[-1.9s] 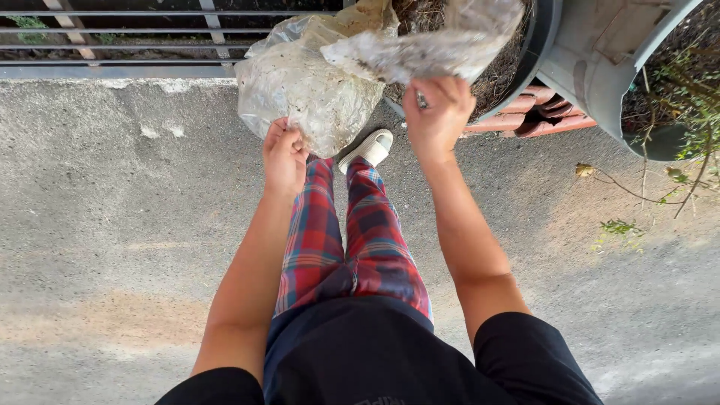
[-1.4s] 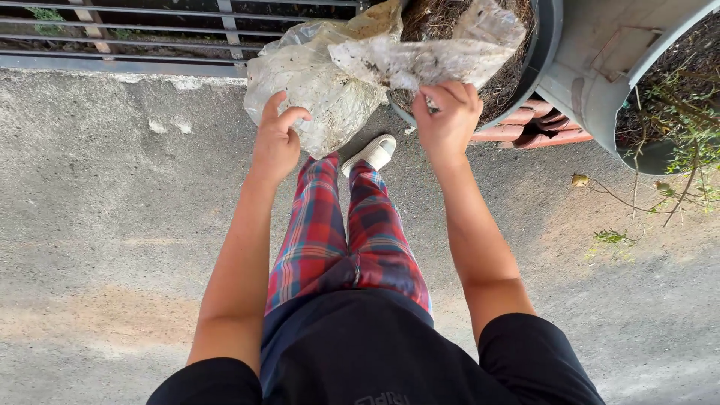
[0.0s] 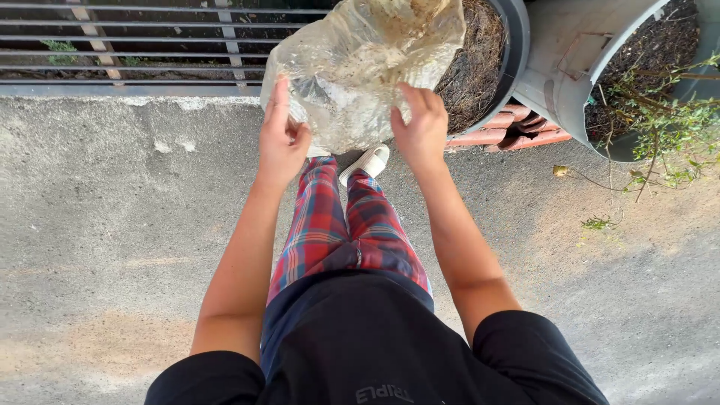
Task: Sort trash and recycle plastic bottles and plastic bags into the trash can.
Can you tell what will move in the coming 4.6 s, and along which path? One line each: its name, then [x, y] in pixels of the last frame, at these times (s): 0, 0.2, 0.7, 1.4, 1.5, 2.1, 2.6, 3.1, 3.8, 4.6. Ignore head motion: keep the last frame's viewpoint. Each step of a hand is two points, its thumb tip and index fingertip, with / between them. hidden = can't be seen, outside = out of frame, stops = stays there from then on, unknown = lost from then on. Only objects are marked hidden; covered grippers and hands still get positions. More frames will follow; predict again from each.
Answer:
large dirty clear plastic bag: [360, 73] [365, 77] [326, 56] [383, 78] [385, 82] [383, 93] [357, 95] [308, 93] [170, 80] [218, 62]
left hand: [303, 127]/[281, 76] [295, 122]/[263, 71] [259, 104]/[214, 56] [344, 135]/[332, 90] [350, 136]/[334, 93] [355, 130]/[334, 91] [324, 127]/[288, 88] [248, 133]/[201, 93] [105, 124]/[36, 53] [184, 103]/[120, 33]
right hand: [392, 113]/[393, 94] [408, 127]/[427, 93] [395, 134]/[419, 107] [429, 160]/[445, 142] [432, 162]/[449, 144] [445, 182]/[459, 166] [439, 184]/[453, 166] [380, 170]/[394, 146] [256, 161]/[274, 141] [322, 176]/[337, 159]

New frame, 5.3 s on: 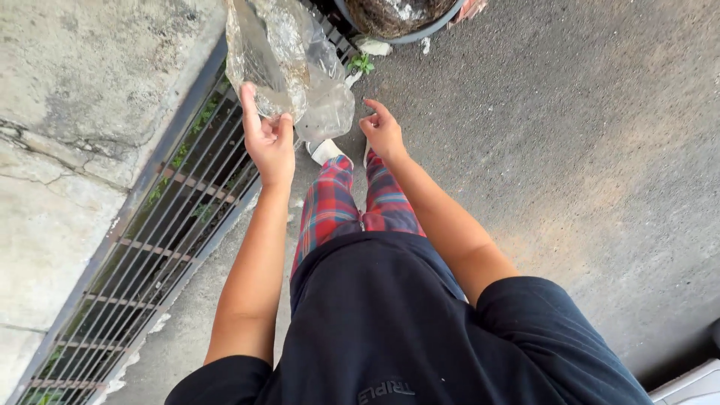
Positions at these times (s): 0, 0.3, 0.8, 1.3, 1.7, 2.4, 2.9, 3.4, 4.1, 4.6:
large dirty clear plastic bag: [287, 70] [274, 64] [267, 71] [286, 71] [339, 71] [507, 39] [613, 41] [607, 9] [576, 6] outside
left hand: [287, 117]/[242, 87] [273, 113]/[226, 83] [270, 126]/[227, 95] [296, 120]/[254, 83] [397, 148]/[377, 95] [576, 149]/[613, 91] [682, 146]/outside [643, 102]/[691, 41] [642, 104]/[683, 43] [614, 51]/outside
right hand: [362, 122]/[367, 102] [362, 123]/[367, 103] [340, 124]/[346, 105] [330, 147]/[343, 110] [365, 132]/[373, 120] [465, 112]/[464, 88] [516, 109]/[513, 86] [555, 112]/[550, 91] [518, 61]/[517, 46] [504, 41]/[506, 32]

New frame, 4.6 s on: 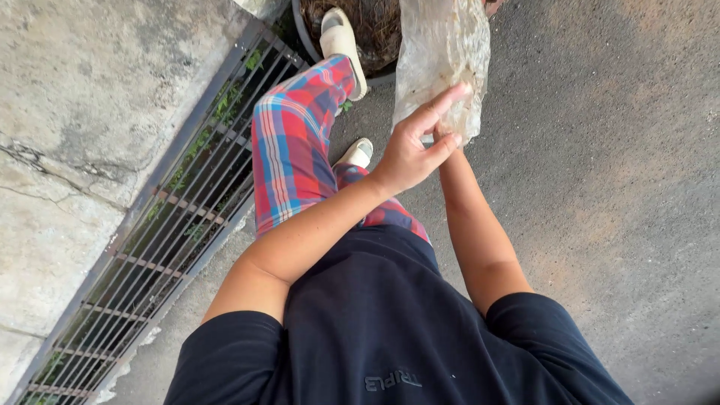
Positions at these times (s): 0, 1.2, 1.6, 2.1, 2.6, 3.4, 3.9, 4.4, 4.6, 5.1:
large dirty clear plastic bag: [443, 62] [415, 90] [327, 85] [224, 99] [258, 83] [299, 111] [255, 139] [192, 154] [171, 161] [166, 150]
left hand: [455, 137]/[460, 87] [415, 182]/[414, 132] [272, 144]/[239, 104] [152, 173]/[107, 139] [224, 152]/[205, 123] [272, 190]/[268, 166] [203, 226]/[191, 202] [127, 233]/[109, 207] [107, 237]/[91, 211] [111, 218]/[86, 188]
right hand: [434, 105]/[440, 95] [411, 150]/[412, 131] [332, 152]/[344, 129] [304, 163]/[319, 135] [334, 153]/[345, 126] [346, 136]/[350, 115] [293, 159]/[299, 129] [239, 185]/[244, 161] [229, 193]/[232, 172] [264, 189]/[265, 172]

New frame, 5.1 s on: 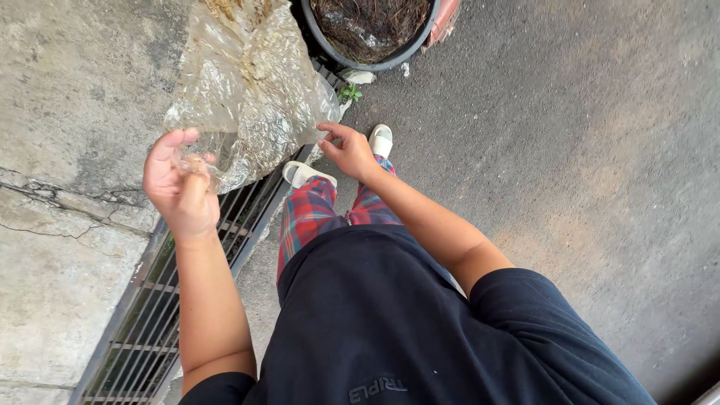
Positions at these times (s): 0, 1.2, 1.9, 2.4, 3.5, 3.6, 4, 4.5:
large dirty clear plastic bag: [250, 90] [260, 18] outside outside outside outside [303, 11] [348, 73]
left hand: [201, 168]/[182, 133] [221, 94]/[180, 64] [252, 61]/[222, 28] [265, 35]/outside [261, 51]/[231, 14] [264, 61]/[234, 25] [298, 99]/[285, 64] [307, 144]/[297, 116]
right hand: [320, 144]/[318, 128] [356, 67]/[352, 52] [333, 31]/[329, 17] [361, 18]/[359, 5] [313, 15]/outside [315, 30]/[308, 10] [340, 68]/[337, 40] [368, 113]/[372, 79]

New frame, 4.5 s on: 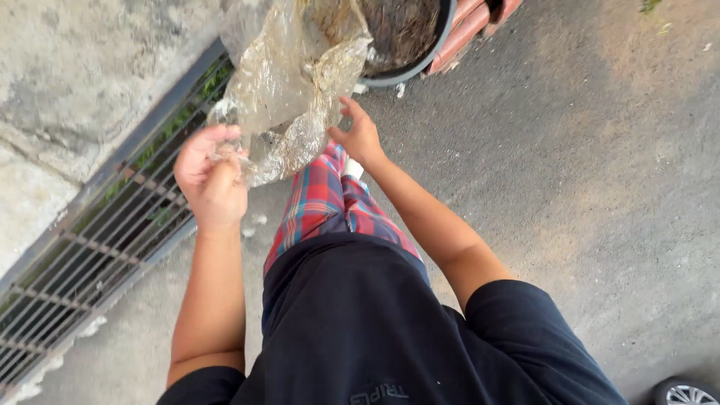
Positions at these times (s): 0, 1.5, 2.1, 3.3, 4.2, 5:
large dirty clear plastic bag: [295, 90] outside outside hidden hidden hidden
left hand: [229, 157]/[220, 125] outside unknown
right hand: [328, 127]/[343, 92] outside outside unknown

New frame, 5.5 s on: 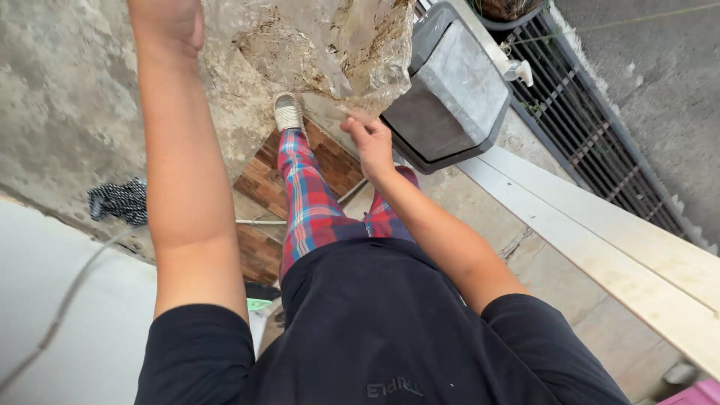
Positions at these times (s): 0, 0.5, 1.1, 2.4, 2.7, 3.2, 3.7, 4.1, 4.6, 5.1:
large dirty clear plastic bag: [321, 47] [306, 24] outside outside outside outside outside outside outside outside
gray swing-top trash can lid: [450, 90] [450, 90] [450, 90] [439, 109] [450, 89] outside [322, 3] [328, 23] [335, 44] outside
right hand: [351, 125]/[346, 124] [327, 82]/[327, 80] [356, 83]/[366, 69] [460, 159]/[478, 159] [491, 130]/[510, 129] [391, 38]/[401, 41] [338, 39]/[347, 48] [339, 53]/[352, 59] [336, 68]/[355, 70] [291, 55]/[279, 60]

